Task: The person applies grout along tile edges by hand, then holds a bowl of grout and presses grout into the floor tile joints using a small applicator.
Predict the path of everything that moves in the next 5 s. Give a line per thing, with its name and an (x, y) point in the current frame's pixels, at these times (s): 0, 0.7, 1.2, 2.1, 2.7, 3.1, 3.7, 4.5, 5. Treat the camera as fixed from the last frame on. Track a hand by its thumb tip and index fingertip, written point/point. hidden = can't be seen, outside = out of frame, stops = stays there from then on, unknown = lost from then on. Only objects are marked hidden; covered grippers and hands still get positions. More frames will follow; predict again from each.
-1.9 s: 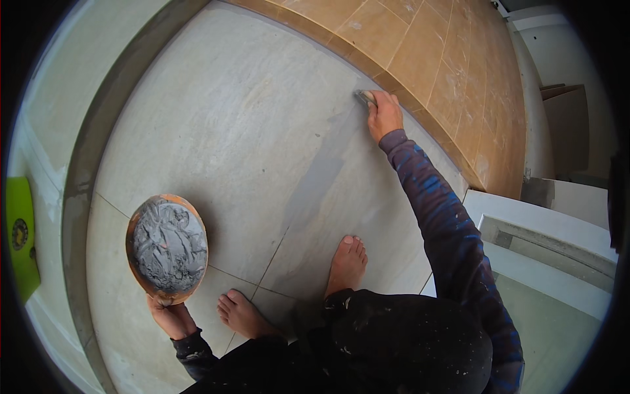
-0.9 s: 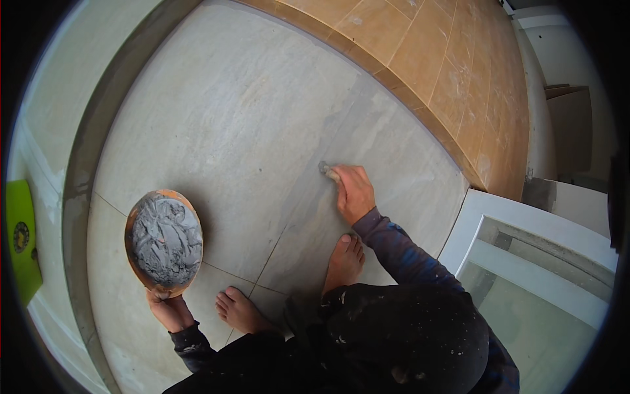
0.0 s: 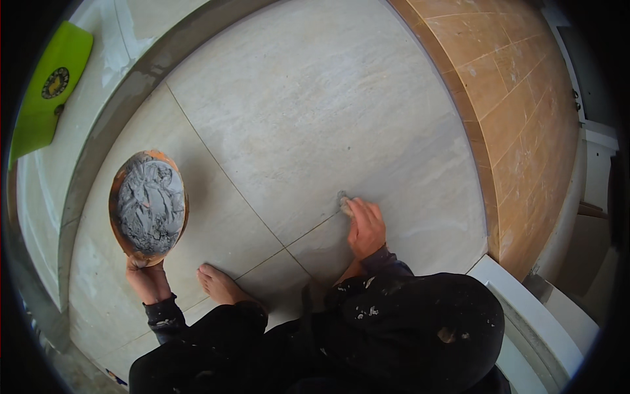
orange bowl of gray grout: (149, 208) (196, 207) (187, 256) (192, 251) (203, 257) (200, 256) (213, 260) (213, 262) (225, 270)
small grout applicator: (345, 203) (308, 272) (307, 292) (301, 265) (343, 258) (355, 243) (315, 283) (430, 205) (366, 265)
left hand: (142, 261)/(138, 238) (162, 250)/(161, 226) (176, 293)/(171, 274) (179, 292)/(175, 275) (189, 300)/(185, 281) (186, 298)/(181, 280) (197, 303)/(192, 284) (197, 304)/(192, 283) (208, 313)/(202, 290)
right hand: (356, 215)/(354, 202) (319, 281)/(314, 274) (321, 293)/(314, 286) (313, 273)/(310, 265) (353, 264)/(351, 257) (359, 253)/(358, 248) (328, 285)/(325, 278) (422, 217)/(424, 209) (373, 271)/(374, 264)

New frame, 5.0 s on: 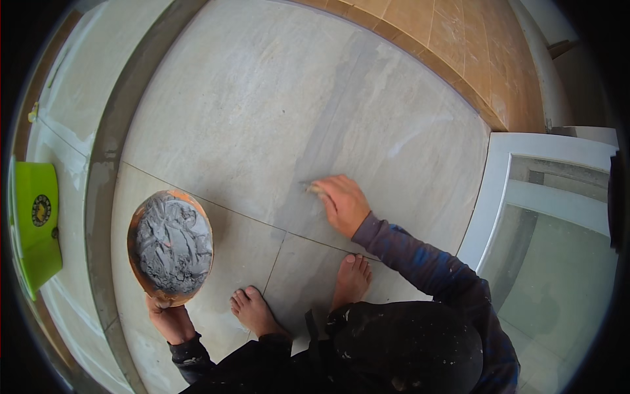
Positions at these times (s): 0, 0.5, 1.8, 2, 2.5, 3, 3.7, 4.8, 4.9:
orange bowl of gray grout: (170, 247) (161, 250) (144, 293) (147, 275) (150, 276) (153, 300) (156, 264) (196, 255) (223, 253)
small grout applicator: (313, 188) (278, 247) (266, 249) (230, 225) (240, 235) (264, 253) (265, 235) (339, 272) (361, 284)
left hand: (164, 299)/(155, 275) (159, 302)/(150, 279) (152, 339)/(139, 320) (152, 320)/(142, 301) (153, 325)/(141, 305) (161, 345)/(151, 329) (151, 309)/(142, 287) (164, 290)/(166, 265) (176, 279)/(183, 254)
right hand: (328, 193)/(320, 182) (299, 248)/(289, 236) (277, 255)/(271, 256) (242, 226)/(235, 227) (258, 239)/(248, 237) (278, 260)/(266, 255) (271, 242)/(265, 232) (345, 280)/(341, 273) (366, 286)/(361, 284)

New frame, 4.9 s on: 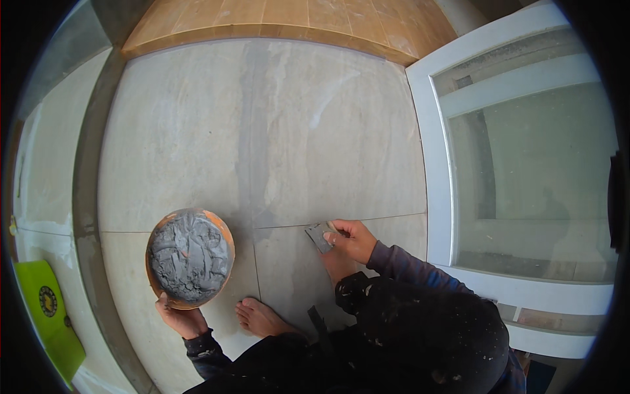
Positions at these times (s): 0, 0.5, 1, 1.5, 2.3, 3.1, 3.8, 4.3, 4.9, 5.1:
orange bowl of gray grout: (190, 258) (285, 207) (302, 197) (292, 200) (307, 191) (295, 194) (282, 189) (283, 189) (272, 199) (270, 195)
small grout applicator: (322, 235) (439, 229) (432, 200) (439, 180) (434, 184) (382, 194) (426, 184) (352, 202) (392, 199) (403, 189)
left hand: (157, 293)/(159, 272) (234, 211)/(246, 196) (276, 199)/(267, 187) (265, 204)/(259, 192) (287, 195)/(274, 186) (261, 189)/(258, 180) (250, 185)/(245, 178) (245, 188)/(245, 180) (229, 203)/(232, 190) (227, 197)/(231, 186)
right hand: (326, 235)/(323, 237) (439, 235)/(441, 227) (432, 210)/(432, 199) (441, 186)/(439, 180) (430, 194)/(435, 186) (387, 203)/(389, 191) (423, 190)/(425, 185) (360, 213)/(359, 200) (394, 214)/(390, 197) (406, 203)/(405, 191)

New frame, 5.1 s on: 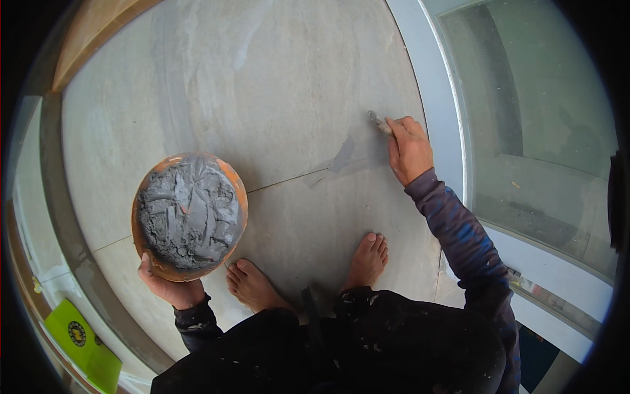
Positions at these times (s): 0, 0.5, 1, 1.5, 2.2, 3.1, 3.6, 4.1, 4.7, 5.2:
orange bowl of gray grout: (190, 217) (192, 226) (191, 225) (183, 214) (155, 225) (151, 244) (171, 232) (173, 230) (182, 232) (176, 225)
small grout applicator: (380, 123) (319, 183) (335, 186) (334, 148) (253, 198) (231, 161) (279, 158) (346, 161) (275, 156) (239, 152)
left hand: (140, 258)/(149, 232) (145, 267)/(152, 239) (143, 268)/(151, 241) (138, 250)/(147, 228) (116, 252)/(135, 226) (118, 272)/(128, 251) (132, 261)/(142, 242) (136, 258)/(145, 241) (139, 262)/(149, 242) (136, 254)/(146, 236)
right hand: (391, 144)/(384, 126) (322, 200)/(323, 186) (348, 202)/(337, 191) (359, 160)/(339, 144) (268, 206)/(253, 184) (247, 169)/(227, 156) (302, 157)/(278, 158) (359, 166)/(345, 168) (294, 162)/(273, 162) (259, 147)/(243, 150)

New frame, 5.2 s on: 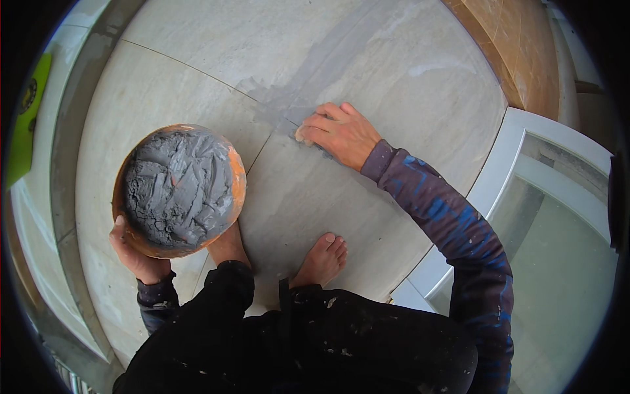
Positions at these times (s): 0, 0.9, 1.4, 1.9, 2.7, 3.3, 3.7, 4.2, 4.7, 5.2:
orange bowl of gray grout: (179, 191) (256, 182) (212, 194) (235, 211) (209, 199) (200, 209) (209, 216) (100, 375) (86, 361) (173, 218)
small grout applicator: (303, 135) (372, 165) (379, 206) (372, 235) (350, 208) (324, 234) (328, 241) (297, 330) (217, 349) (274, 251)
left hand: (113, 220)/(129, 193) (199, 194)/(209, 172) (149, 225)/(159, 199) (189, 241)/(194, 212) (146, 228)/(157, 201) (140, 243)/(152, 214) (144, 247)/(154, 220) (71, 361)/(72, 336) (63, 350)/(63, 328) (108, 261)/(118, 230)
right hand: (329, 141)/(310, 136) (383, 175)/(375, 167) (388, 213)/(382, 204) (380, 242)/(381, 233) (356, 220)/(352, 208) (334, 247)/(333, 233) (335, 251)/(328, 242) (296, 345)/(303, 328) (238, 358)/(220, 350) (282, 264)/(278, 251)

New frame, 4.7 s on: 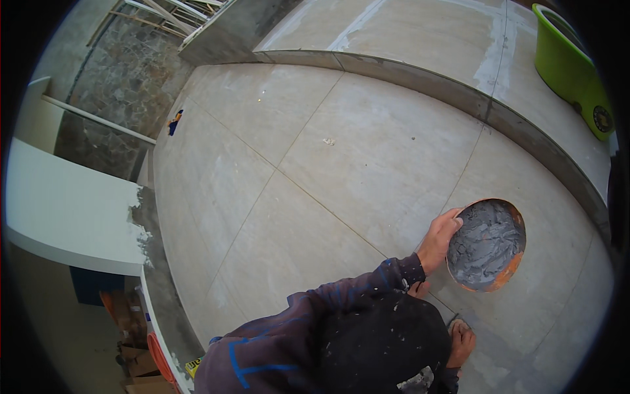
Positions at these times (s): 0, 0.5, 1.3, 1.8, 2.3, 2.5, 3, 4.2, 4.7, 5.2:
orange bowl of gray grout: (485, 245) (515, 244) (544, 262) (557, 278) (557, 286) (551, 283) (539, 281) (534, 274) (533, 280) (538, 285)
small grout applicator: (454, 324) (505, 305) (539, 318) (555, 295) (575, 326) (585, 316) (591, 299) (578, 311) (588, 293) (567, 331)
left hand: (459, 219)/(473, 215) (500, 228)/(503, 222) (541, 244)/(541, 240) (557, 255)/(554, 254) (559, 262)/(557, 263) (555, 260)/(552, 259) (543, 264)/(539, 260) (538, 261)/(532, 255) (535, 265)/(530, 259) (542, 272)/(537, 264)
right hand: (455, 340)/(461, 325) (501, 314)/(508, 306) (540, 327)/(545, 319) (554, 304)/(557, 297) (575, 330)/(577, 323) (581, 322)/(586, 316) (589, 310)/(591, 303) (581, 313)/(582, 306) (589, 300)/(590, 293) (564, 340)/(568, 330)

